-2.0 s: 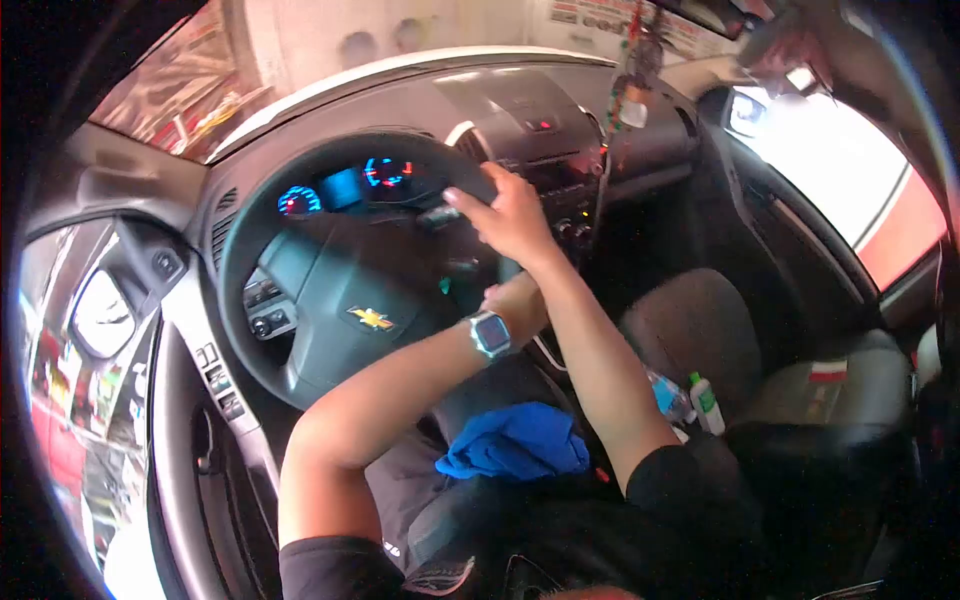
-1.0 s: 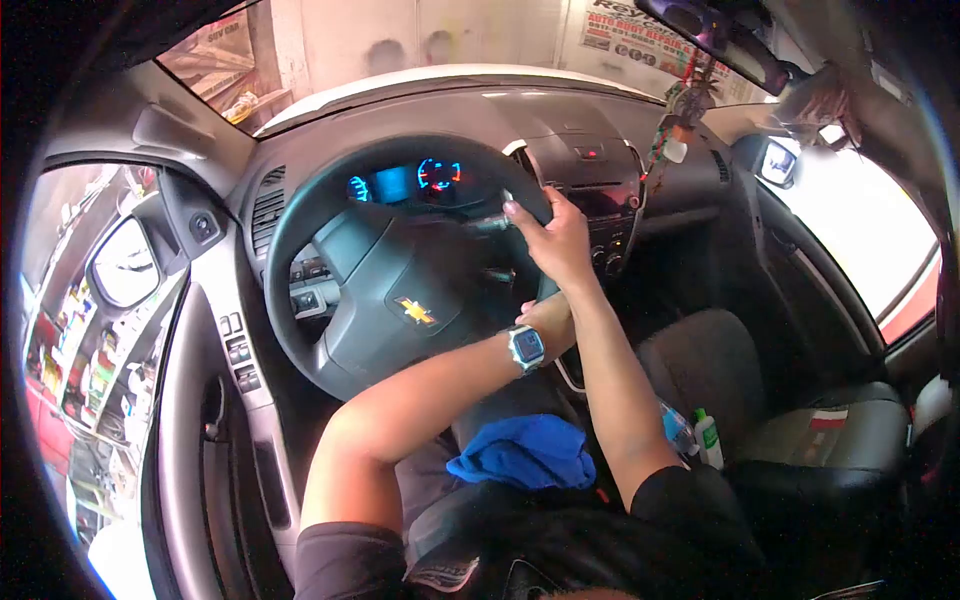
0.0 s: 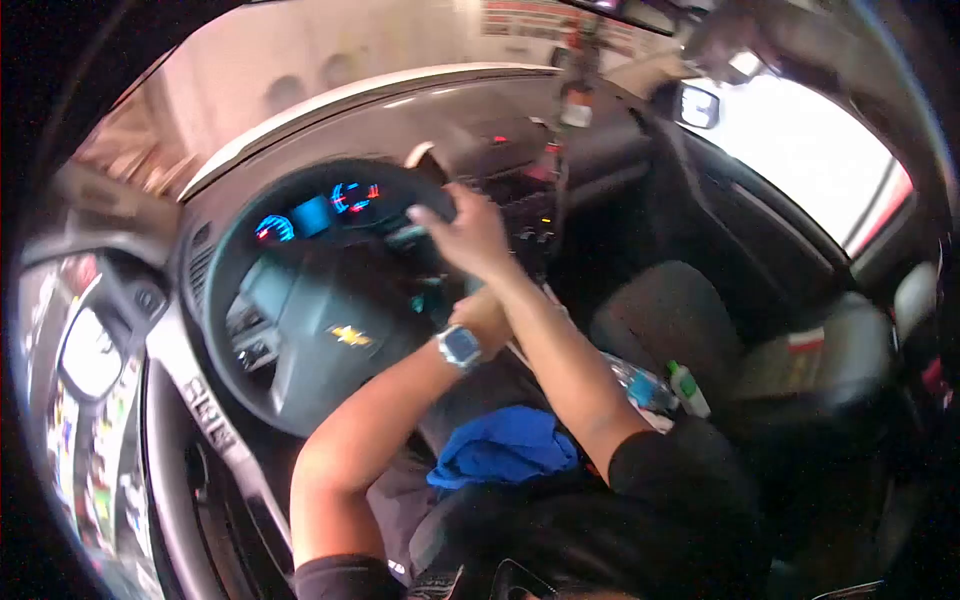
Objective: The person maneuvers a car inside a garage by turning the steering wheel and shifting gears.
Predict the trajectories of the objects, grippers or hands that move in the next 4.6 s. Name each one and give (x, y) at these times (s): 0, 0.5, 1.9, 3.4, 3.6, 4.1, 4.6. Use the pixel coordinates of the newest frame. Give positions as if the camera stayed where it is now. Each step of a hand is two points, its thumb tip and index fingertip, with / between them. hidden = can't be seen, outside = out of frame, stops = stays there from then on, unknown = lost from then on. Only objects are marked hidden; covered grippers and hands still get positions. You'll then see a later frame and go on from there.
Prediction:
black Chevrolet steering wheel: (346, 298) (347, 309) (341, 316) (341, 321) (340, 322) (330, 330) (308, 344)
left hand: (514, 323)/(525, 310) (493, 356)/(526, 335) (499, 311)/(510, 294) (467, 235)/(418, 228) (468, 235)/(418, 224) (370, 237)/(321, 212) (343, 474)/(342, 468)
right hand: (412, 213)/(434, 201) (412, 223)/(436, 211) (445, 230)/(465, 207) (449, 395)/(444, 390) (446, 395)/(437, 391) (434, 416)/(405, 413) (305, 191)/(359, 195)

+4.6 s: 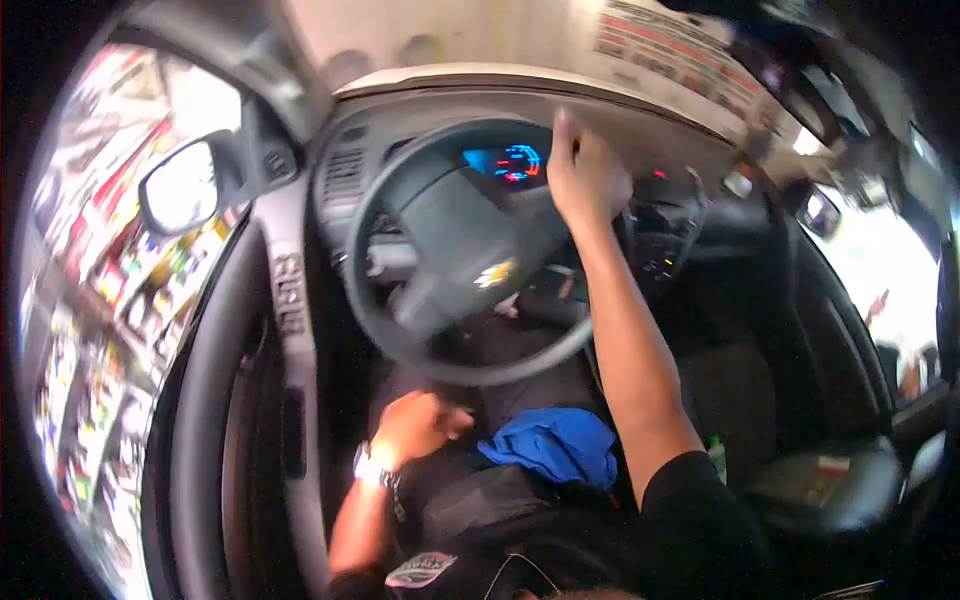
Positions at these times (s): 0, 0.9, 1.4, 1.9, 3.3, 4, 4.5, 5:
black Chevrolet steering wheel: (480, 250) (473, 258) (528, 285) (507, 289) (496, 292) (492, 293) (486, 294) (483, 301)
small yellow-green item: hidden (500, 410) (515, 436) (531, 462) hidden hidden hidden hidden
left hand: (455, 393)/(447, 390) (483, 403)/(488, 405) (553, 165)/(530, 135) (503, 439)/(512, 446) (585, 193)/(550, 163) (557, 184)/(509, 169) (553, 186)/(504, 171) (554, 194)/(506, 176)
right hand: (557, 119)/(569, 144) (493, 137)/(501, 131) (421, 429)/(389, 403) (601, 190)/(606, 196) (324, 325)/(315, 310) (362, 299)/(368, 317) (353, 314)/(364, 324) (347, 329)/(360, 331)

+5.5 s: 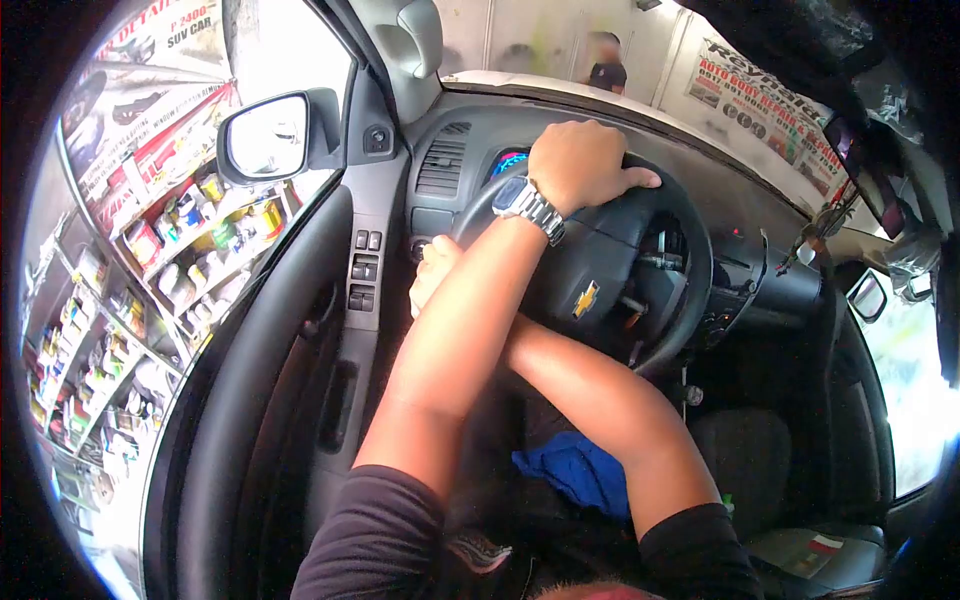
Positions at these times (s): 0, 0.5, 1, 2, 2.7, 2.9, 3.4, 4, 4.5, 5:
black Chevrolet steering wheel: (579, 273) (580, 274) (577, 275) (576, 283) (573, 285) (572, 286) (570, 288) (571, 287) (565, 292) (561, 296)
right hand: (427, 301)/(444, 305) (423, 302)/(441, 304) (419, 304)/(439, 305) (415, 311)/(437, 307) (410, 311)/(433, 305) (409, 313)/(432, 306) (406, 312)/(430, 303) (402, 314)/(427, 303) (399, 315)/(425, 303) (394, 317)/(422, 303)

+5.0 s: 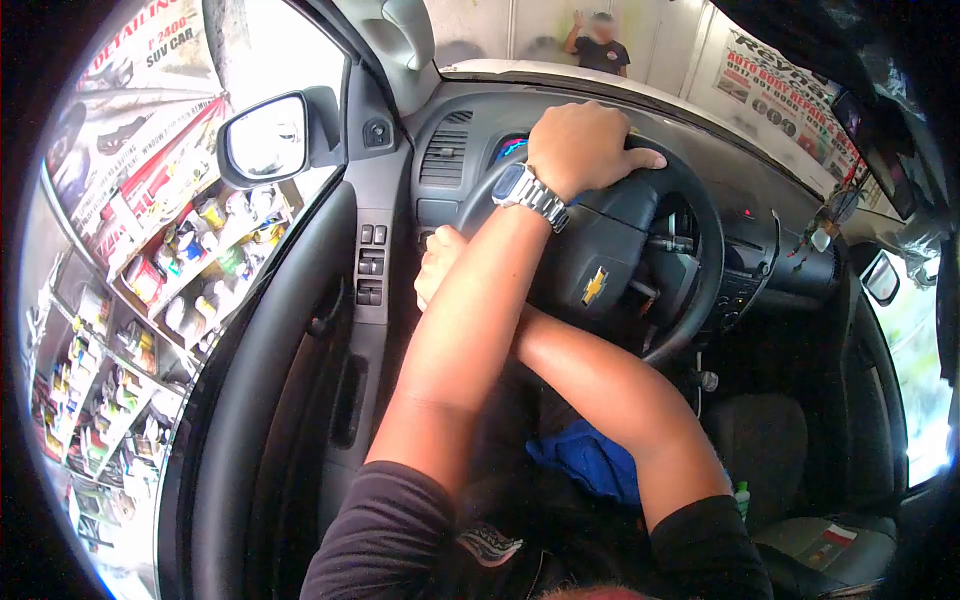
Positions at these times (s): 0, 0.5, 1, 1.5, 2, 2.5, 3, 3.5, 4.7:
black Chevrolet steering wheel: (588, 256) (590, 263) (605, 267) (598, 272) (636, 281) (622, 280) (592, 268) stops
gear shift lever with silver knob: (706, 381) (706, 381) (706, 381) (706, 381) (715, 412) (722, 426) (738, 455) (743, 457) (734, 431)
left hand: (659, 163)/(614, 145) (665, 171)/(618, 149) (535, 308)/(520, 263) (448, 276)/(462, 277) (699, 137)/(647, 135) (744, 301)/(727, 284) (633, 449)/(626, 432) (617, 459)/(610, 445) (626, 442)/(621, 433)
right hand: (415, 302)/(443, 285) (415, 306)/(444, 287) (536, 128)/(590, 148) (674, 399)/(669, 403) (724, 403)/(724, 409) (731, 410)/(731, 420) (741, 435)/(739, 442) (754, 394)/(760, 391) (723, 406)/(726, 417)

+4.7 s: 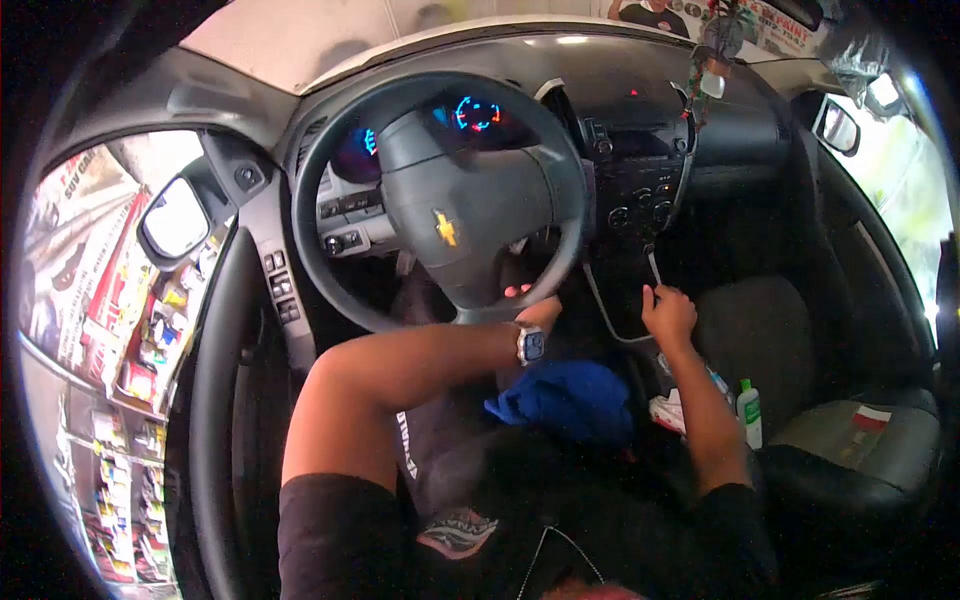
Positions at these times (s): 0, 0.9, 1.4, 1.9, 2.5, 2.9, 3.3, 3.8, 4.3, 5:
black Chevrolet steering wheel: (441, 206) (438, 205) (461, 201) (453, 200) (424, 206) (427, 209) (440, 211) (427, 211) (419, 210) (431, 199)
gear shift lever with silver knob: (665, 309) (692, 329) (667, 326) stops
left hand: (542, 350)/(535, 343) (534, 361)/(531, 355) (542, 378)/(541, 373) (353, 300)/(322, 276) (523, 353)/(517, 341) (336, 108)/(333, 130) (557, 120)/(537, 120) (543, 360)/(538, 348) (430, 66)/(419, 92) (480, 83)/(478, 83)
right hand: (648, 287)/(658, 297) (691, 319)/(690, 323) (571, 110)/(570, 86) (565, 232)/(554, 238) (372, 121)/(389, 78) (513, 291)/(488, 307) (281, 265)/(317, 282) (478, 116)/(511, 102) (489, 302)/(477, 305) (510, 75)/(528, 65)

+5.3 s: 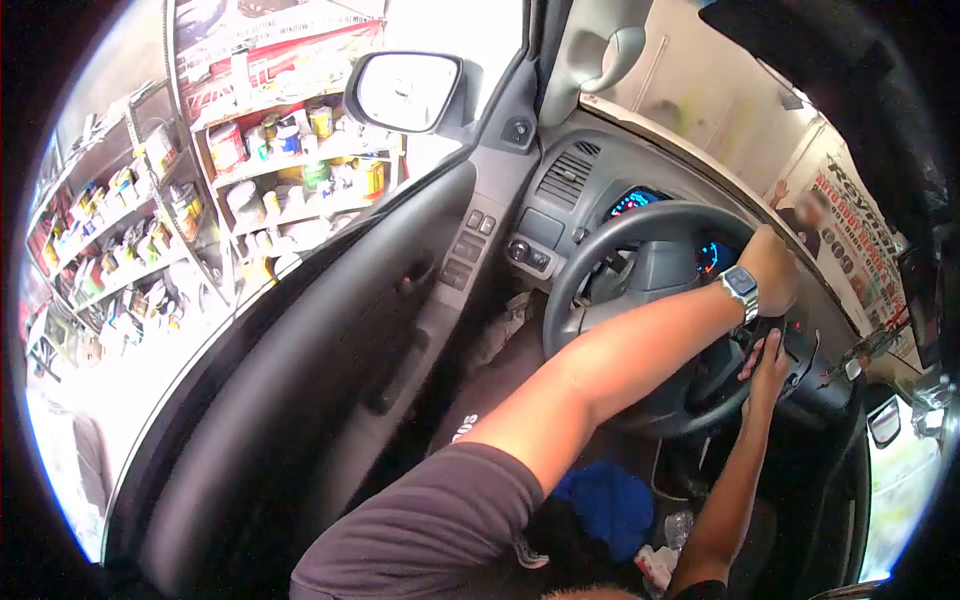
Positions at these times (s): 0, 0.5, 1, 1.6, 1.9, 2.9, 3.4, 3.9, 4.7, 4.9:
black Chevrolet steering wheel: (665, 318) (654, 309) (648, 320) (650, 319) (657, 336) (652, 349) (686, 359) (680, 355) (670, 353) (672, 351)
small yellow-green item: hidden (651, 83) outside (524, 62) (700, 212) hidden hidden hidden (710, 219) (710, 214)
left hand: (788, 290)/(782, 281) (669, 127)/(651, 112) outside (533, 79)/(524, 67) (717, 238)/(679, 216) (725, 263)/(673, 235) (749, 261)/(698, 227) (740, 255)/(694, 218) (738, 257)/(681, 234) (735, 253)/(680, 229)

